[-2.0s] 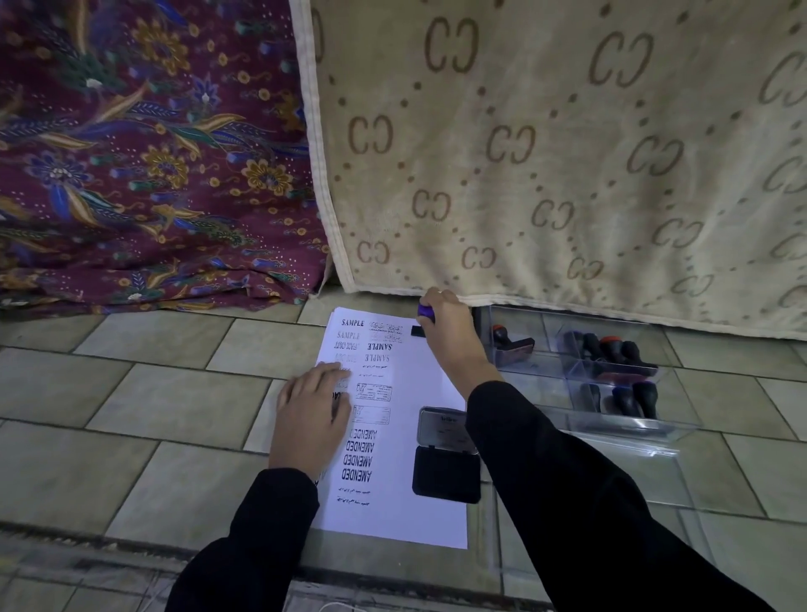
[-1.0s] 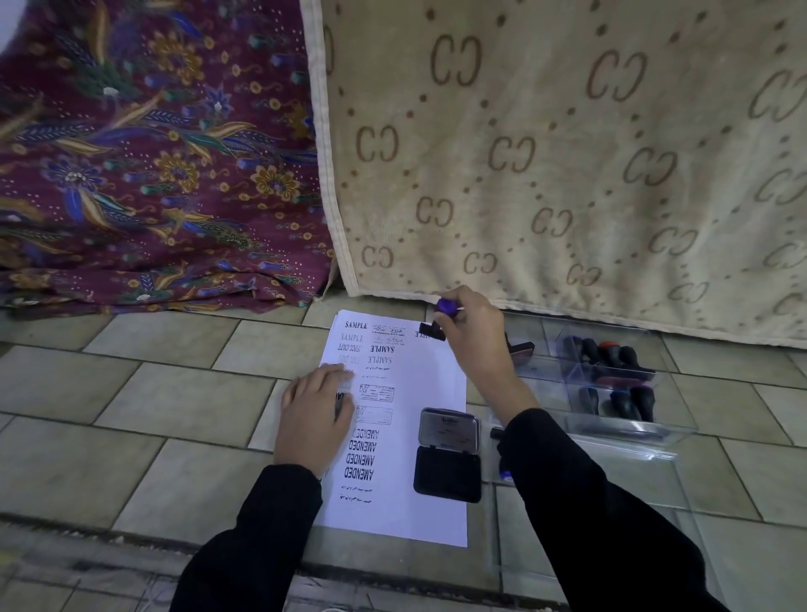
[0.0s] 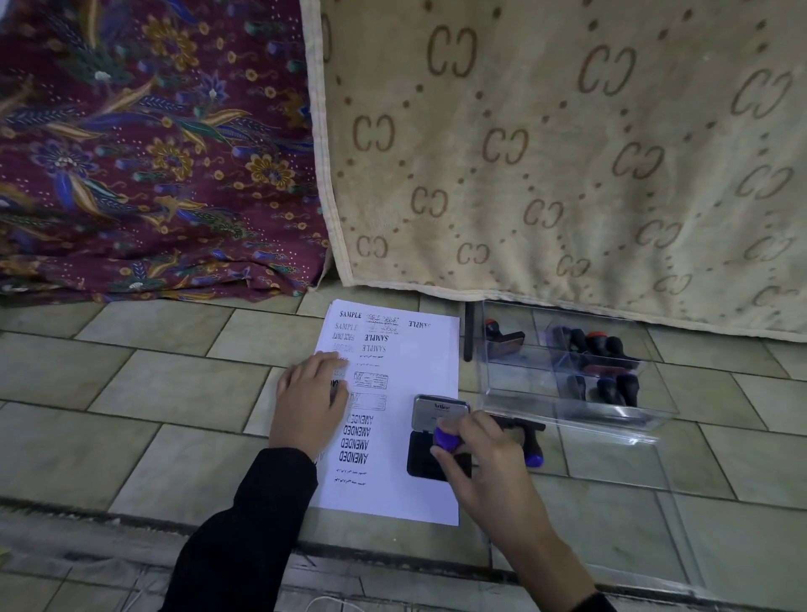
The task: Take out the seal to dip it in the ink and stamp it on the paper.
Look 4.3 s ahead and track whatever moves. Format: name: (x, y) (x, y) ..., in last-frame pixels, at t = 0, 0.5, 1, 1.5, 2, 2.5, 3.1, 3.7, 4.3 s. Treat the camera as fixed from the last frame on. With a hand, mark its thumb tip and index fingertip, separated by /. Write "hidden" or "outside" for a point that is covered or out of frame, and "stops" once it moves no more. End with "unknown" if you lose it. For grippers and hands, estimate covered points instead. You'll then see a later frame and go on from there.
purple-topped stamp: (445, 444) (443, 444) (443, 444) (442, 443) (440, 326) (418, 320) (416, 323) (455, 281) (580, 422)
right hand: (433, 452)/(435, 432) (433, 445)/(434, 427) (432, 445)/(434, 429) (432, 443)/(435, 424) (438, 327)/(443, 312) (421, 317)/(421, 311) (427, 323)/(421, 319) (455, 276)/(464, 253) (573, 433)/(591, 424)

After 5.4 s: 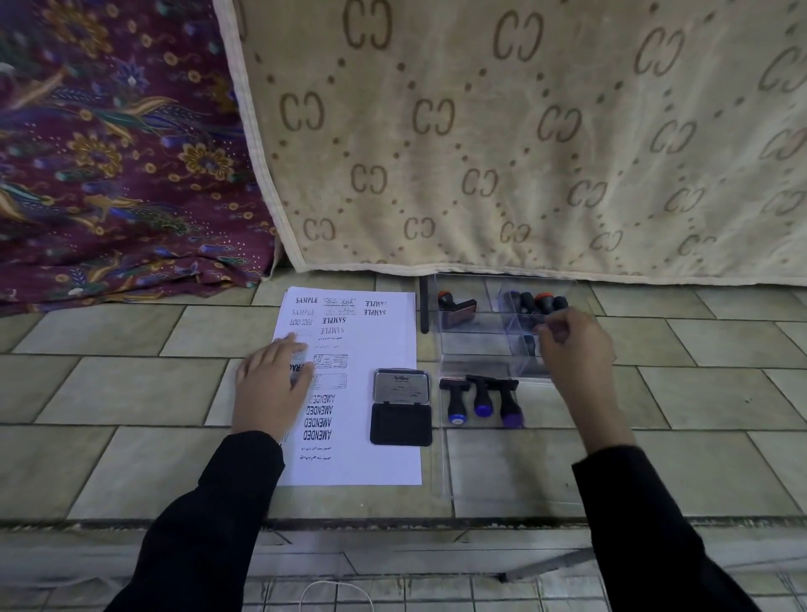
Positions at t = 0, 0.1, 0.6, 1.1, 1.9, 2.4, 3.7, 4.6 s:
blue-topped stamp: (528, 346) (528, 346) (532, 341) (512, 316) (402, 408) (403, 397) (371, 310) (382, 293)
right hand: (544, 330)/(545, 321) (537, 328)/(540, 320) (529, 337)/(532, 338) (514, 302)/(523, 287) (389, 414)/(394, 394) (394, 402)/(396, 385) (374, 304)/(378, 304) (385, 290)/(387, 285)

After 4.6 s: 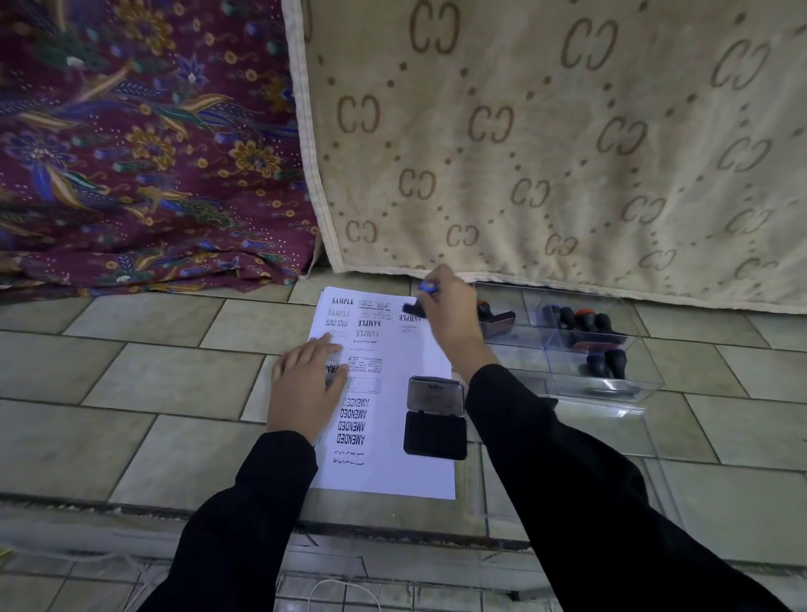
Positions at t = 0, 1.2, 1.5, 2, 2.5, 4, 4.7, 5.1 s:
blue-topped stamp: (421, 299) (436, 420) (436, 421) (437, 421) (418, 320) (407, 325) (546, 324) (581, 424)
right hand: (424, 297)/(426, 291) (429, 417)/(434, 415) (430, 418)/(435, 418) (429, 421)/(435, 420) (420, 315)/(429, 315) (414, 317)/(413, 318) (552, 332)/(561, 316) (570, 434)/(586, 426)

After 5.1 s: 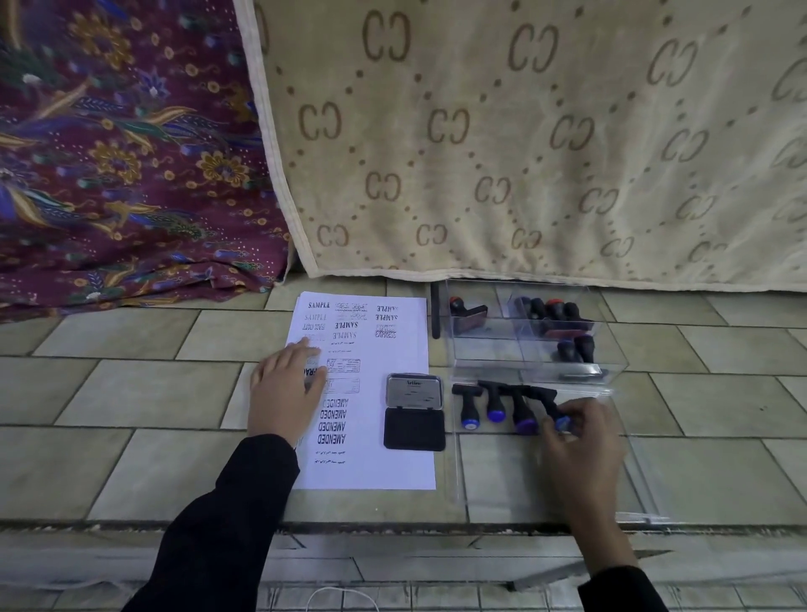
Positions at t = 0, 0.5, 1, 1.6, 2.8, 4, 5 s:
red-topped stamp: (467, 314) (467, 314) (467, 314) (459, 306) (418, 412) (402, 340) (385, 339)
right hand: (542, 418)/(556, 409) (537, 421)/(542, 412) (496, 293)/(495, 289) (458, 301)/(465, 299) (412, 417)/(410, 397) (396, 339)/(404, 319) (384, 332)/(388, 323)

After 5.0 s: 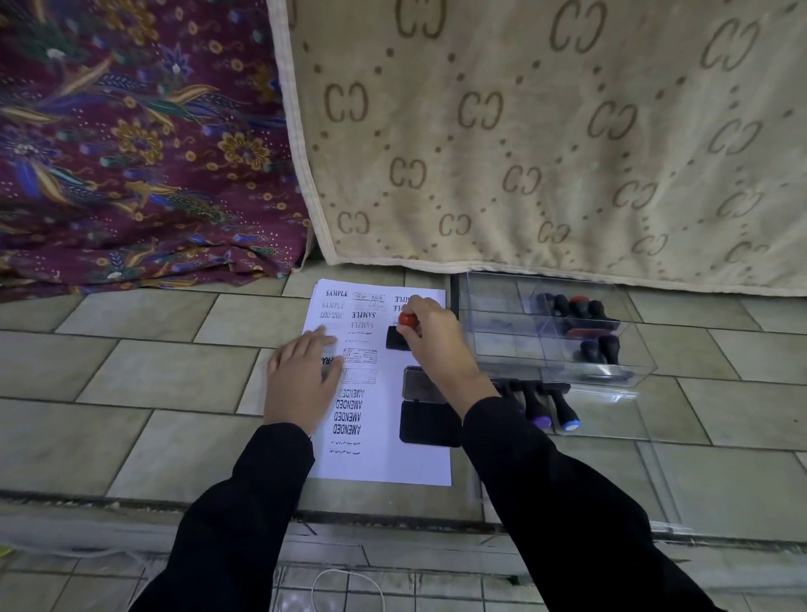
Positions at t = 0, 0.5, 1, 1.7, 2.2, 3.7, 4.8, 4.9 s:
red-topped stamp: (403, 331) (404, 331) (450, 314) (435, 410) (433, 412) (403, 336) (405, 343) (404, 343)
right hand: (403, 323)/(407, 314) (403, 325)/(408, 316) (450, 308)/(461, 288) (428, 409)/(434, 395) (426, 414)/(429, 398) (401, 327)/(407, 317) (406, 339)/(407, 333) (407, 339)/(406, 333)

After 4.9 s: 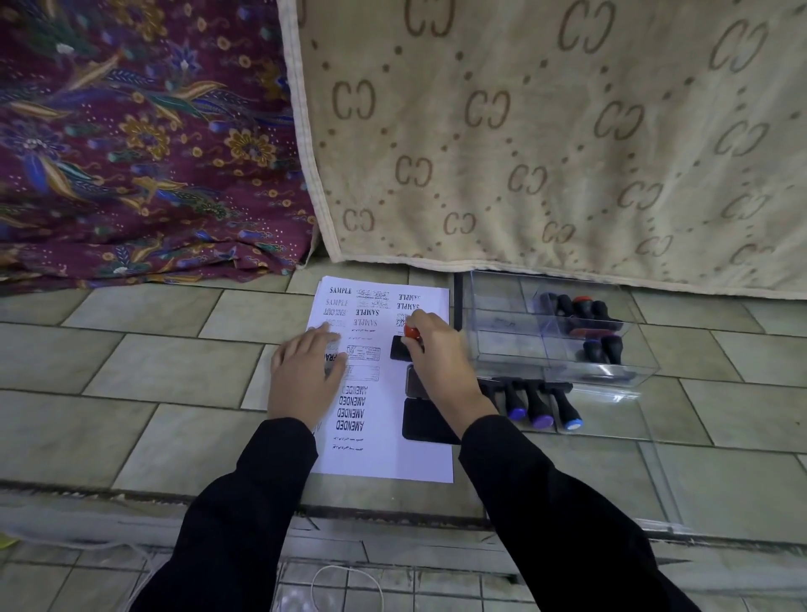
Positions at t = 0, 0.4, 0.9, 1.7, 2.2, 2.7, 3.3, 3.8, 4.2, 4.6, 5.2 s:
red-topped stamp: (407, 341) (408, 342) (427, 324) (597, 398) (595, 403) (598, 412) stops
blue-topped stamp: (594, 351) (594, 351) (594, 351) (594, 351) (594, 351) (594, 351) (587, 347) (584, 308) (462, 374) (442, 397) (436, 403)
left hand: (340, 354)/(339, 337) (337, 350)/(339, 334) (341, 356)/(333, 340) (351, 360)/(336, 337) (354, 356)/(339, 335) (358, 366)/(362, 347) (359, 368)/(367, 354) (356, 371)/(366, 359) (348, 351)/(364, 351) (412, 442)/(400, 372) (417, 441)/(411, 393)
right hand: (410, 337)/(410, 331) (410, 339)/(411, 335) (429, 323)/(434, 309) (588, 417)/(599, 411) (585, 418)/(593, 417) (607, 362)/(612, 358) (586, 336)/(597, 325) (587, 306)/(591, 286) (454, 374)/(459, 356) (434, 403)/(435, 383) (428, 409)/(428, 386)

